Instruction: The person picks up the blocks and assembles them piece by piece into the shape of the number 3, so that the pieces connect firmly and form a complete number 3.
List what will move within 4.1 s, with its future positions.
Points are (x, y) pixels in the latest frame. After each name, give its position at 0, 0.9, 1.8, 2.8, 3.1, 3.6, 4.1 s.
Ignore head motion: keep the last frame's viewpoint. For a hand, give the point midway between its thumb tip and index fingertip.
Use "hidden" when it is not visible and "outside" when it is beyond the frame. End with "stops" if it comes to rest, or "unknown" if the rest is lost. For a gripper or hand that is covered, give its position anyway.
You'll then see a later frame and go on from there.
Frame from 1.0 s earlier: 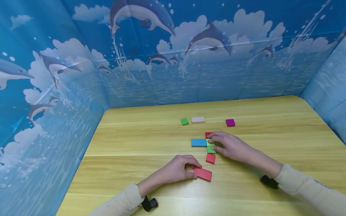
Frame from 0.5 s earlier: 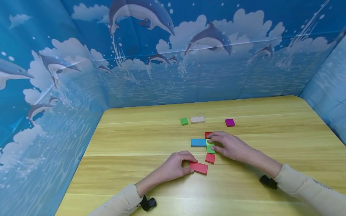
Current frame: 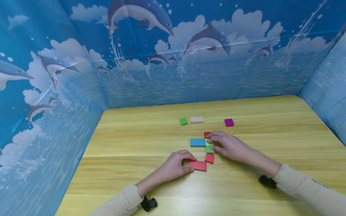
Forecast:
lime-green square block: hidden hidden (179, 164) (178, 166) (180, 162) (183, 160) (185, 159)
left hand: (201, 165) (202, 166) (196, 163) (186, 167) (189, 164) (191, 161) (193, 160)

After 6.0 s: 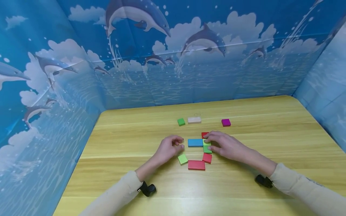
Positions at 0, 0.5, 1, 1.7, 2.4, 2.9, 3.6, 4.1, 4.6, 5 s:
left hand: (189, 143) (195, 143) stops
right hand: (211, 146) (211, 146) (212, 146) (210, 145) (219, 133) (228, 125) (231, 121) (230, 122) (228, 124) (225, 125)

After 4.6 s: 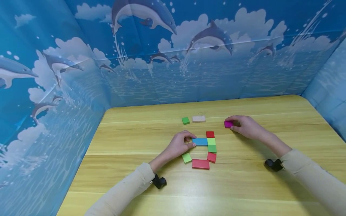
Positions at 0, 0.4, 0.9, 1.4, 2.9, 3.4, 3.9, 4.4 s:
magenta square block: (229, 124) (226, 125) (219, 125) (215, 126) (208, 127) stops
right hand: (234, 124) (230, 125) (224, 124) (220, 125) (214, 126) stops

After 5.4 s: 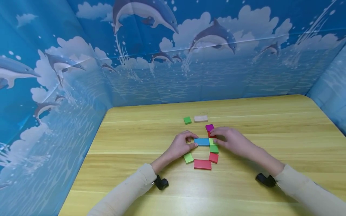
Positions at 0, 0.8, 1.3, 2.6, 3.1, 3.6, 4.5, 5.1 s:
left hand: (204, 141) (203, 141) (204, 141) (199, 123) (200, 117) (204, 118) (202, 119) (202, 121)
right hand: (217, 139) (217, 145) stops

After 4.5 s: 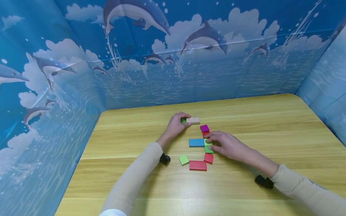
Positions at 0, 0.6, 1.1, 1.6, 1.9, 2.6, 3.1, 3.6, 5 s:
left hand: (197, 120) (197, 122) (197, 123) (197, 123) (197, 124) (197, 124) (191, 121) (188, 122) (189, 126)

